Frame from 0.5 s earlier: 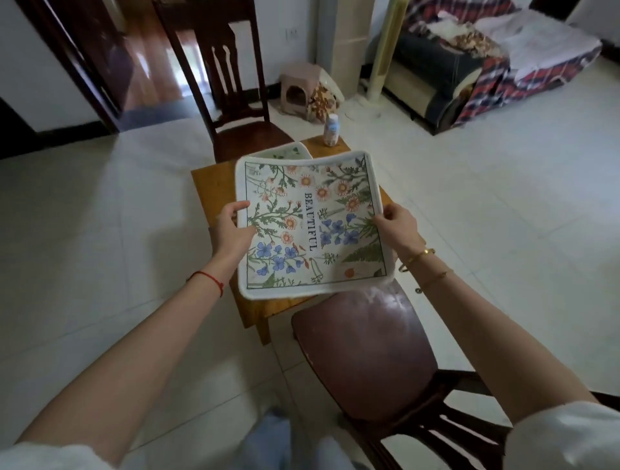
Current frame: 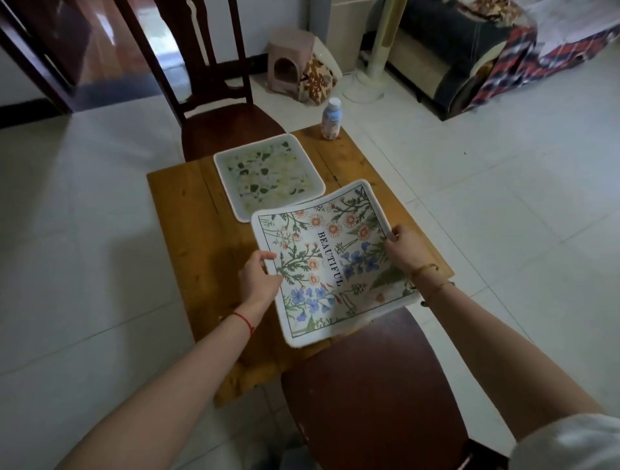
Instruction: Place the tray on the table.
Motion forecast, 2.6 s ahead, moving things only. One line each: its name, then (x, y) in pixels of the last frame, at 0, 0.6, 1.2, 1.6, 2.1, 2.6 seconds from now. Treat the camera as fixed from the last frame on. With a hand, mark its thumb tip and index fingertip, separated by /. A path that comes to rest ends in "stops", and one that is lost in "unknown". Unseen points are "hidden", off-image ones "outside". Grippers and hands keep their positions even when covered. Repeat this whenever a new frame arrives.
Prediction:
white floral tray printed BEAUTIFUL: (331, 262) (316, 266) (321, 272) stops
left hand: (278, 278)/(274, 258) (271, 285)/(272, 267) (277, 293)/(277, 276) (279, 292)/(276, 275) stops
right hand: (389, 237)/(388, 238) (363, 247)/(361, 245) (369, 252)/(369, 252) stops

